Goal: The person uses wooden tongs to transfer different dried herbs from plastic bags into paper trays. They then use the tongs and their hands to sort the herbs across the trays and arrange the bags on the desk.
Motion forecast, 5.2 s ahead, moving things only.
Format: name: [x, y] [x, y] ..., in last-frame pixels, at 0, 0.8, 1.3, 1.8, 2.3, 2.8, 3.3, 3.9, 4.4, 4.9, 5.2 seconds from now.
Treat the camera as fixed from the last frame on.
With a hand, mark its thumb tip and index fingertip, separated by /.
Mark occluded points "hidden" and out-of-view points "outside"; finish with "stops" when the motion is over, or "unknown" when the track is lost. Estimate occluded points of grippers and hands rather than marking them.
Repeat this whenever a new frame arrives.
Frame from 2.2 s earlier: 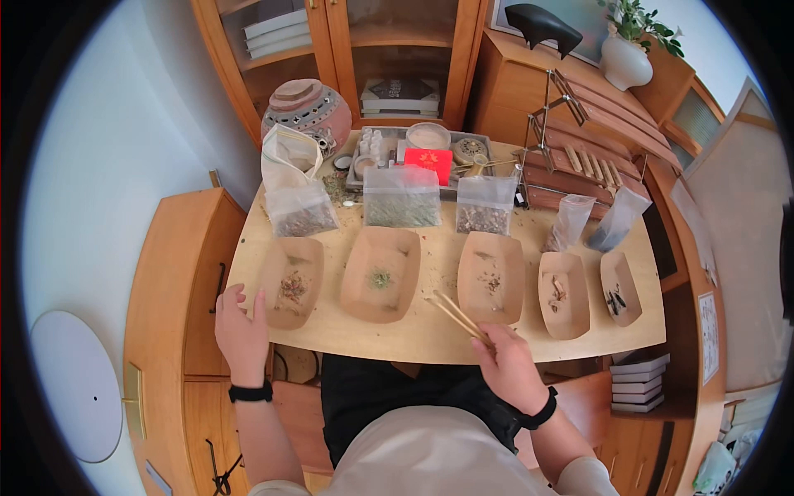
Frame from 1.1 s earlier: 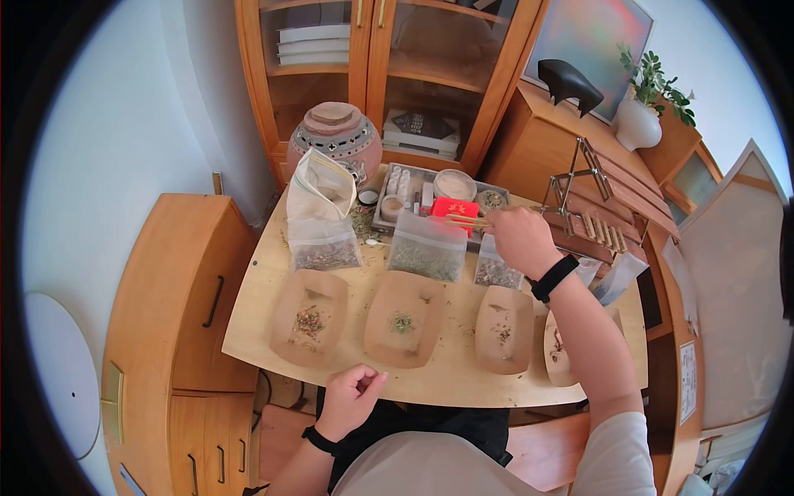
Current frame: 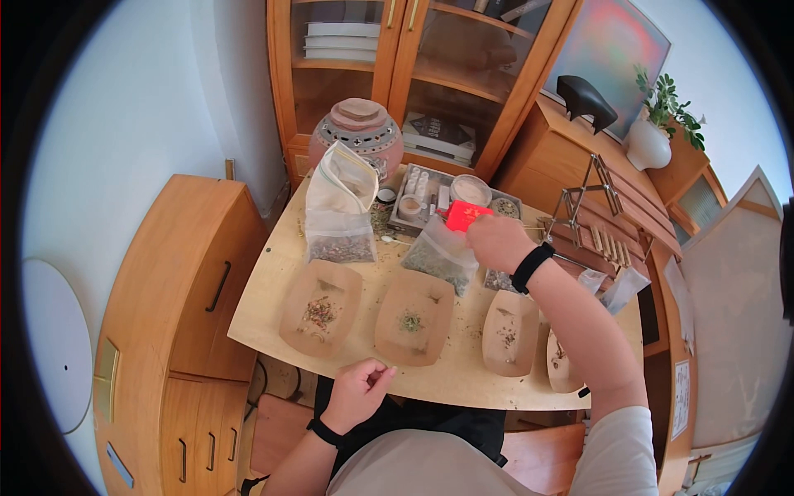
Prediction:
wooden tongs: [468, 237] [462, 232] [457, 244] [463, 238] [475, 243] [485, 238] [495, 232] [487, 246] [445, 311] [508, 237] [493, 240]
plastic bag of green herbs: [440, 257] [444, 248] [444, 248] [444, 243] [454, 251] stops
right hand: [477, 244]/[480, 245] [482, 245]/[482, 241] [480, 270]/[482, 264] [486, 257]/[489, 255] [496, 254]/[497, 252] [510, 248]/[510, 247] [523, 244]/[521, 243] [520, 256]/[519, 255] [478, 322]/[477, 316] [533, 246]/[534, 246] [514, 242]/[514, 243]

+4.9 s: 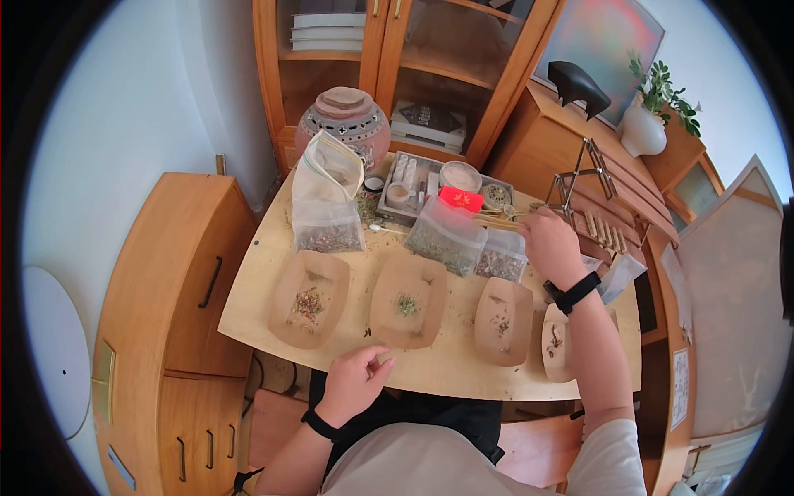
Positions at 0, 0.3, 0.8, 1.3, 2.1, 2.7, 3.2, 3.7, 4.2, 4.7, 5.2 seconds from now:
wooden tongs: [499, 222] [483, 226] [457, 232] [456, 227] [455, 219] [464, 222] [463, 225] [448, 231] [450, 252] [461, 258] [466, 259]
plastic bag of green herbs: [447, 238] [447, 241] [438, 241] [428, 231] [432, 232] [438, 238] [441, 240] [429, 237] [433, 246] [446, 254] [445, 253]
left hand: [391, 363]/[386, 351] [391, 363]/[385, 354] [390, 363]/[384, 354] [390, 364]/[384, 355] [391, 365]/[384, 357] [391, 364]/[384, 356] [391, 363]/[384, 356] [391, 364]/[384, 358] [409, 359]/[409, 350] [430, 254]/[427, 250] [424, 255]/[423, 251]
right hand: [524, 231]/[526, 231] [505, 228]/[505, 229] [480, 251]/[480, 248] [466, 246]/[461, 233] [474, 242]/[473, 239] [484, 244]/[482, 241] [482, 240]/[482, 239] [474, 249]/[474, 244] [477, 263]/[477, 256] [485, 274]/[486, 268] [490, 279]/[492, 273]

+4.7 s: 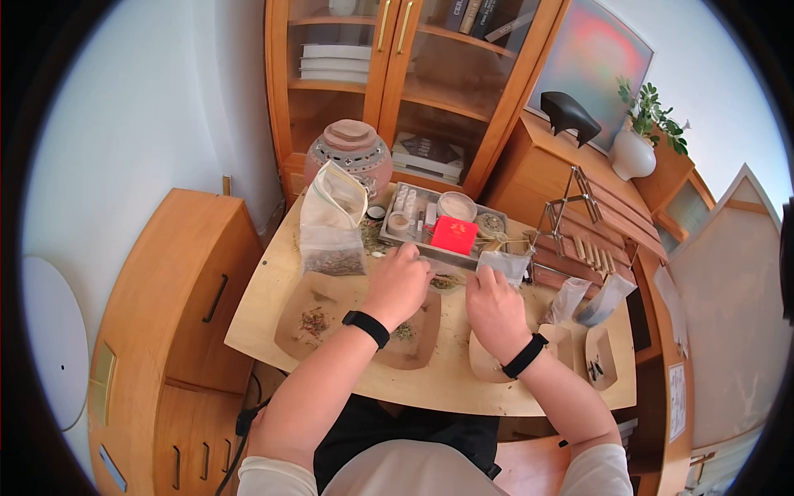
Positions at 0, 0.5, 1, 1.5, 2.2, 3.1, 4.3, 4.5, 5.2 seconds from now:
wooden tongs: [455, 280] [460, 282] [456, 281] [459, 275] [460, 288] [433, 336] [525, 349] [526, 357] [522, 360]
plastic bag of green herbs: [442, 277] [441, 277] [445, 275] [442, 267] [443, 256] stops
small plastic bag of brown herbs: [504, 268] [504, 268] [504, 268] [504, 268] [504, 268] [504, 268] [532, 281] [531, 282] [531, 298]
left hand: [427, 277]/[425, 273] [422, 278]/[421, 274] [427, 263]/[427, 261] [424, 255]/[428, 254] [420, 246]/[432, 238] [434, 253]/[428, 241] [499, 277]/[507, 254] [497, 280]/[500, 261] [490, 311]/[499, 307]
right hand: [478, 295]/[479, 290] [483, 299]/[484, 294] [475, 296]/[475, 292] [485, 294]/[484, 289] [486, 305]/[484, 298] [459, 356]/[460, 346] [537, 369]/[541, 362] [538, 376]/[542, 368] [546, 378]/[547, 370]

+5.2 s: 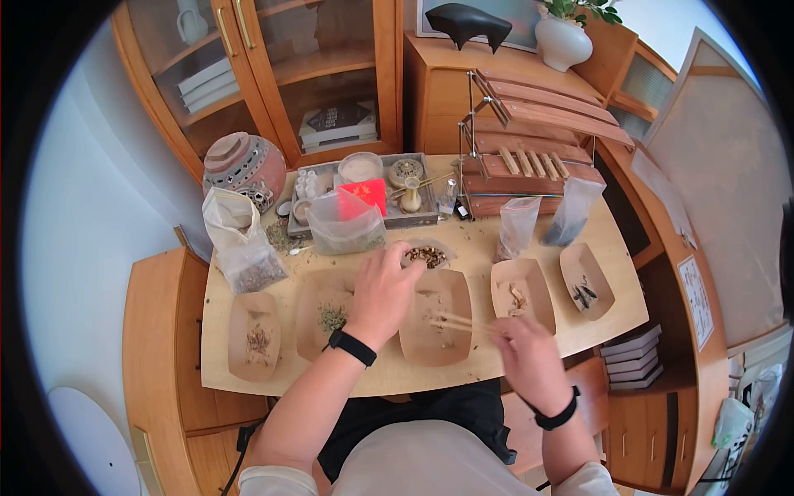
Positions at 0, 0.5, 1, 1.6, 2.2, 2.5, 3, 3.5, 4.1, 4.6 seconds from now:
wooden tongs: [462, 324] [447, 266] [435, 264] [435, 264] [436, 262] [438, 256] [468, 287] [466, 326] [443, 263] [434, 253]
left hand: [409, 275]/[419, 267] [412, 292]/[421, 280] [411, 294]/[423, 282] [418, 296]/[426, 285] [417, 291]/[424, 282] [414, 286]/[426, 273] [410, 280]/[424, 270] [402, 276]/[419, 261] [402, 276]/[411, 265] [407, 277]/[414, 268]
right hand: [499, 338]/[497, 327] [480, 286]/[478, 275] [464, 281]/[464, 269] [461, 276]/[467, 275] [464, 278]/[464, 275] [473, 279]/[472, 272] [496, 310]/[511, 310] [494, 340]/[506, 337] [475, 275]/[476, 271] [461, 266]/[464, 265]

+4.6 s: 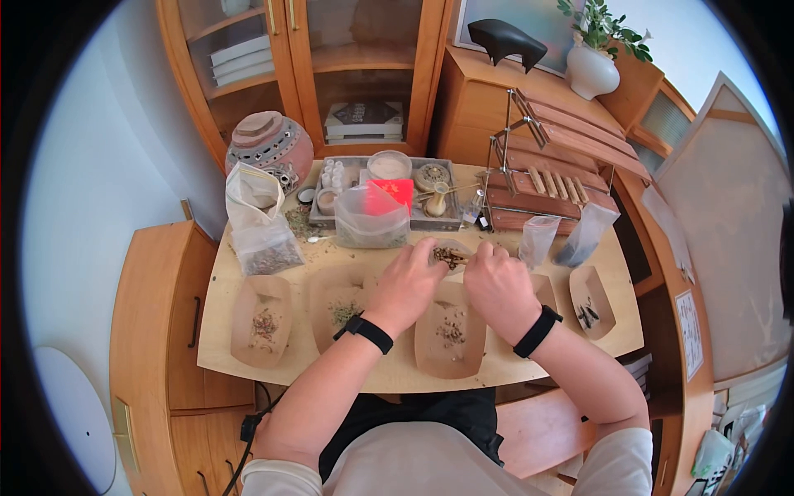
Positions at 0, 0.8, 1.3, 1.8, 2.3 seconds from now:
wooden tongs: [460, 258] [467, 254] [493, 291] [487, 336] [487, 340]
left hand: [430, 278]/[439, 270] [432, 270]/[439, 259] [430, 261]/[431, 254] [429, 243]/[425, 239] [436, 239]/[426, 217]
right hand: [484, 273]/[488, 273] [496, 276]/[497, 271] [519, 312]/[533, 314] [509, 355]/[514, 346] [506, 367]/[501, 364]

